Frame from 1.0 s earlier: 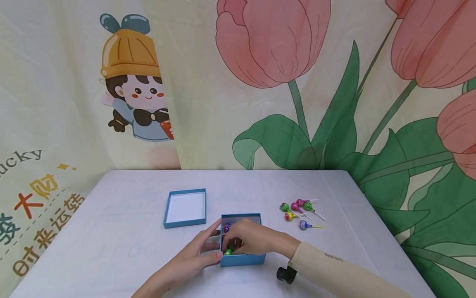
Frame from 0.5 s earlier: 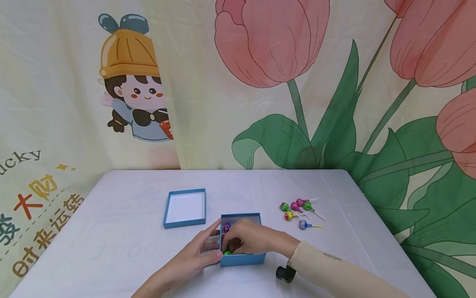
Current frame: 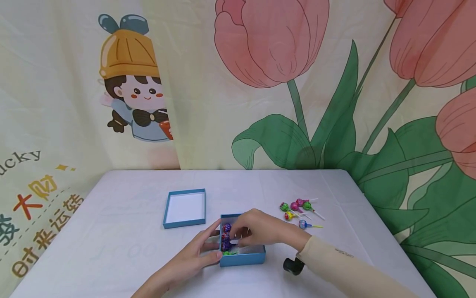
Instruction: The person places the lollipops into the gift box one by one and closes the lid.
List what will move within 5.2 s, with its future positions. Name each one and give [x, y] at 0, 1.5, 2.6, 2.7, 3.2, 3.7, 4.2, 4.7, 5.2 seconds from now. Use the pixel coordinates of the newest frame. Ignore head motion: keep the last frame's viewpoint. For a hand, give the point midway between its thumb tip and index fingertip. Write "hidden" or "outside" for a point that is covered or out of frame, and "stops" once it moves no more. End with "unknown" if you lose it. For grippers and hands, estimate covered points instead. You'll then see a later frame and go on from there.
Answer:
pink and red lollipop: [300, 202] [300, 202] [300, 201] [300, 201] [298, 196] [285, 190] [268, 193] [253, 198] [242, 208]
right hand: [222, 240] [283, 195] [284, 202] [284, 202] [282, 197] [270, 192] [253, 194] [239, 201] [229, 210]

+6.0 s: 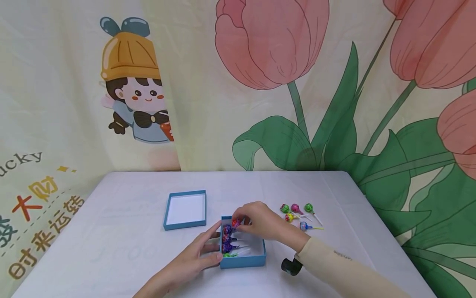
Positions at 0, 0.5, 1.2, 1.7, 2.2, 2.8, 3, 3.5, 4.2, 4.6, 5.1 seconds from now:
pink and red lollipop: [235, 223] [235, 229] [234, 232] stops
right hand: [222, 224] [221, 228] [221, 231] [221, 231] [226, 225] [265, 201] [278, 198] [295, 200] [296, 207] stops

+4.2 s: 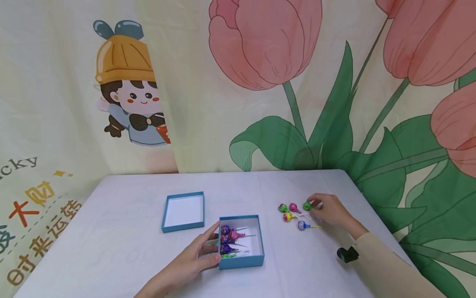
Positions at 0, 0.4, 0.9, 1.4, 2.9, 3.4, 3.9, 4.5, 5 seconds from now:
green lollipop: [306, 206] [308, 207] [307, 205] [290, 202] [235, 224] [233, 234] [232, 238] [233, 242] [234, 244]
right hand: [294, 206] [295, 206] [293, 204] [277, 202] [223, 222] [221, 232] [220, 236] stops

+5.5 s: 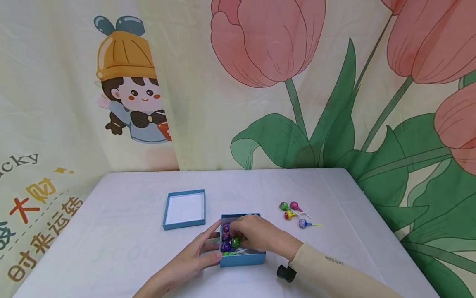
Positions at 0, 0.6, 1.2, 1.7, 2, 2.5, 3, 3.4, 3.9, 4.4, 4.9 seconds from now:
pink lollipop: [294, 205] [294, 205] [294, 205] [294, 205] [294, 205] [294, 205] [294, 199] [290, 196] [276, 197] [256, 207] [239, 220]
right hand: [223, 238] [236, 217] [273, 197] [280, 199] [280, 203] [280, 205] [281, 200] [278, 197] [263, 199] [244, 207] [227, 219]

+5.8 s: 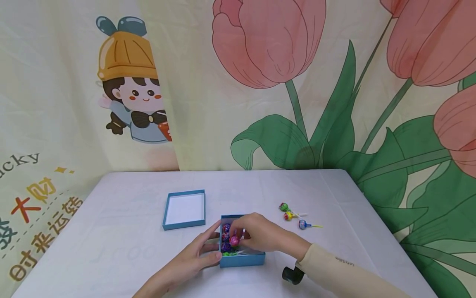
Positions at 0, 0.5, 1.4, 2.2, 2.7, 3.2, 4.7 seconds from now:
pink lollipop: [234, 241] [234, 246] [236, 251] stops
right hand: [221, 239] [222, 243] [224, 249] [236, 223] [258, 200] [269, 197] [271, 206]

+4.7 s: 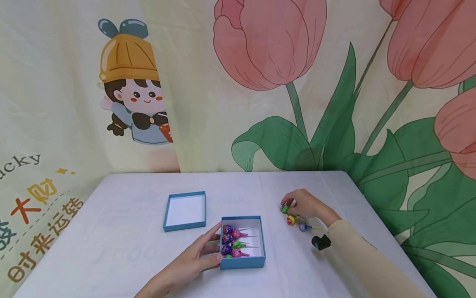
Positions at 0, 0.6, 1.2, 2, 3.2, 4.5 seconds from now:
green and red lollipop: [285, 209] [283, 205] [269, 202] [247, 211] [238, 231] [239, 236]
right hand: [271, 208] [270, 205] [256, 202] [234, 210] [225, 228] [226, 233]

